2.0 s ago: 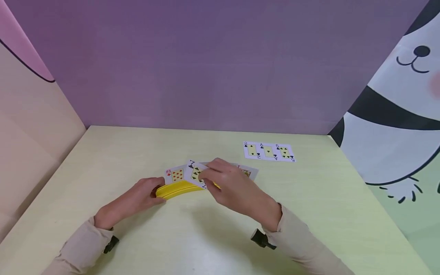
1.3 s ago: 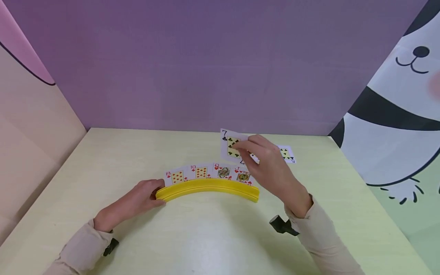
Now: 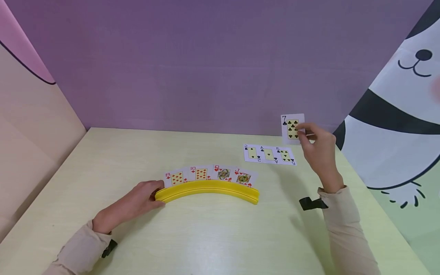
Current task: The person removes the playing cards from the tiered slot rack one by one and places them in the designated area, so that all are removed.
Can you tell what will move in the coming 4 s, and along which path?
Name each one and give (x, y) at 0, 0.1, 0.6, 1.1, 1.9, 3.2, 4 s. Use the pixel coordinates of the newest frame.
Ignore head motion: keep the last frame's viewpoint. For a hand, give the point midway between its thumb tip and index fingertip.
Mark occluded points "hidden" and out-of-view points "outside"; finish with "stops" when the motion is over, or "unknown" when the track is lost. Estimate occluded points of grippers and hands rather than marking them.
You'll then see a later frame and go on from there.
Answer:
seven of clubs playing card: (293, 129) (296, 129) (304, 137) (306, 147) (305, 156) (301, 156) hidden
right hand: (303, 131) (306, 131) (314, 137) (317, 146) (312, 156) (308, 155) (296, 144)

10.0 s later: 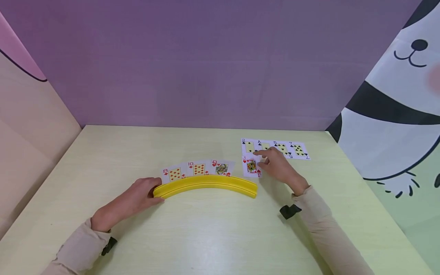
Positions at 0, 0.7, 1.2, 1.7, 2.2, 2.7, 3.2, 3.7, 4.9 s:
queen of hearts playing card: (221, 169) (221, 169) (221, 169) (221, 169) (222, 170) (223, 169) (227, 165) (233, 158) (273, 149)
right hand: (262, 159) (254, 155) (245, 158) (235, 164) (233, 168) (235, 168) (238, 163) (248, 154) (285, 147)

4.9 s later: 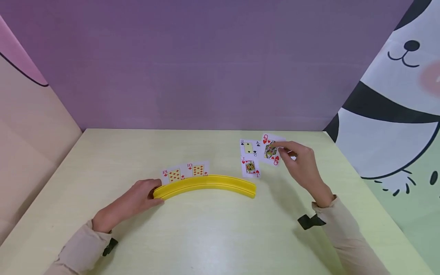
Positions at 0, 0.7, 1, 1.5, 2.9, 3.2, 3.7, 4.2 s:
queen of hearts playing card: (272, 150) (271, 161) (271, 165) (269, 168) (269, 169) (269, 168) (268, 167) hidden
right hand: (283, 148) (282, 157) (281, 161) (279, 166) (277, 167) (277, 167) (270, 163) (244, 158)

